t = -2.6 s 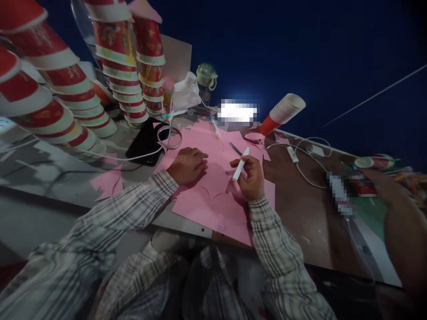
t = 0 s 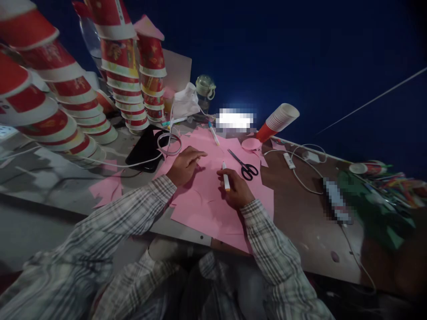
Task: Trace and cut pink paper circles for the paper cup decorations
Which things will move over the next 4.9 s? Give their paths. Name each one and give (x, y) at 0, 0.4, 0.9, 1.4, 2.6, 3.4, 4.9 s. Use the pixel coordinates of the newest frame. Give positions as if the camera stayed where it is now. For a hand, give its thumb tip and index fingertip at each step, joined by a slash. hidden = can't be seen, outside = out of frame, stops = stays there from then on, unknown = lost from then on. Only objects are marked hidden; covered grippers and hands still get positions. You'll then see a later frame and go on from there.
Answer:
left hand: (199, 158)/(208, 156) (201, 156)/(206, 156) (197, 154)/(203, 155) (198, 156)/(204, 154) (202, 160)/(206, 161) (204, 163)/(206, 164) (206, 179)/(208, 169)

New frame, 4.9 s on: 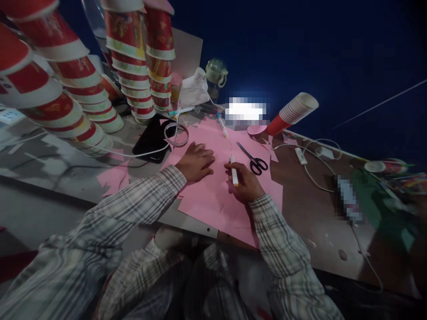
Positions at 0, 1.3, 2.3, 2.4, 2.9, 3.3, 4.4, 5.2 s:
white marker pen: (234, 172) (254, 172) (264, 146) (251, 144) (234, 124) (234, 119) (241, 171) (241, 170)
left hand: (212, 172)/(215, 162) (213, 181)/(213, 159) (213, 184)/(214, 160) (213, 185)/(214, 161) (214, 185)/(214, 161) (214, 184)/(215, 160) (209, 160)/(211, 160) (207, 137)/(209, 133)
right hand: (229, 179)/(227, 167) (257, 165)/(246, 164) (252, 145)/(254, 134) (242, 143)/(242, 131) (225, 139)/(226, 127) (225, 138)/(224, 124) (231, 178)/(230, 165) (231, 178)/(229, 166)

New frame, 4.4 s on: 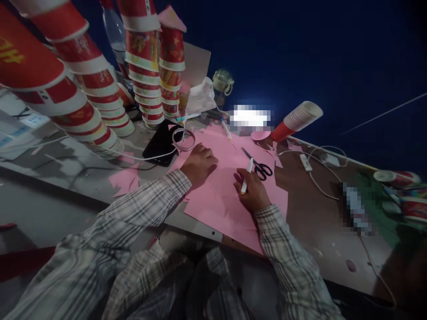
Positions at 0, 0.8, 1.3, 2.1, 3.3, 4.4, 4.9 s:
pink paper circle cutout: (260, 135) (260, 135) (260, 135) (260, 135) (256, 129) (214, 129) (214, 129)
left hand: (215, 164)/(217, 164) (214, 142)/(216, 138) (202, 141)/(201, 142) (214, 152)/(220, 151) (251, 138)/(254, 135) (228, 129)/(226, 132) (195, 146)/(191, 142)

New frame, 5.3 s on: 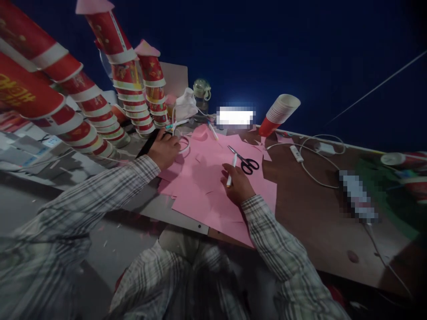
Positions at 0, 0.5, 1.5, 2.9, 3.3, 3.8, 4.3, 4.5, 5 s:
white marker pen: (232, 169) (248, 166) (229, 169) (223, 169) (238, 164) (229, 169) (226, 168) stops
metal ring: (180, 145) (219, 174) (217, 175) (214, 176) (215, 175) (215, 176) stops
left hand: (180, 150)/(179, 153) (212, 180)/(212, 181) (204, 183)/(205, 161) (199, 184)/(206, 161) (199, 184)/(207, 161) unknown
right hand: (224, 177)/(221, 165) (235, 168)/(238, 159) (211, 187)/(221, 162) (207, 187)/(213, 164) (222, 180)/(232, 154) (214, 188)/(222, 161) (211, 189)/(217, 162) stops

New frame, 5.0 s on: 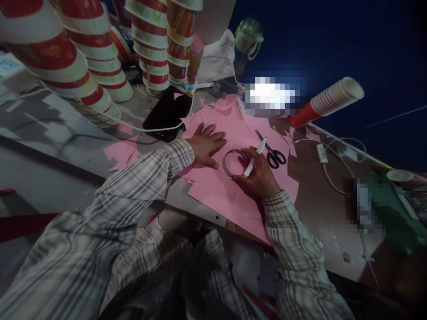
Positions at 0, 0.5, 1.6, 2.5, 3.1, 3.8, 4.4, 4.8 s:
right hand: (230, 178)/(243, 149) (230, 180)/(243, 149) (230, 178)/(241, 149) (238, 177)/(252, 145) (230, 180)/(243, 148) (228, 179)/(240, 148) (237, 176)/(252, 144) (239, 176)/(251, 145)

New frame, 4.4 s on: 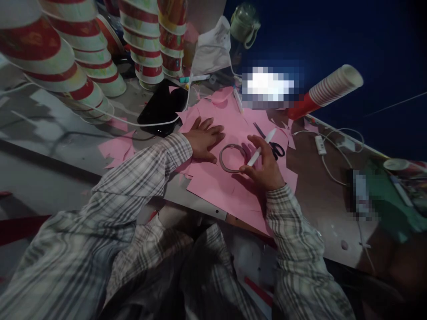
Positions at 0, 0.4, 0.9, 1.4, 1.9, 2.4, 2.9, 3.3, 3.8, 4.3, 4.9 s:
white marker pen: (261, 148) (260, 149) (253, 151) (252, 152) (252, 152) (252, 152) (252, 152) (252, 152) (251, 152) (252, 151) (297, 144)
left hand: (219, 164)/(230, 136) (218, 163)/(228, 136) (219, 163)/(228, 136) (219, 164)/(230, 136) (218, 163)/(227, 136) (206, 154)/(218, 128) (226, 144)/(233, 138) (234, 135)/(234, 139) (232, 169)/(237, 154) stops
right hand: (236, 170)/(250, 137) (237, 169)/(249, 138) (229, 173)/(239, 143) (229, 173)/(238, 145) (229, 173)/(238, 145) (230, 173)/(239, 145) (230, 173)/(239, 146) (230, 172)/(237, 146) (228, 172)/(236, 144) (228, 172)/(235, 144) (318, 137)/(284, 134)

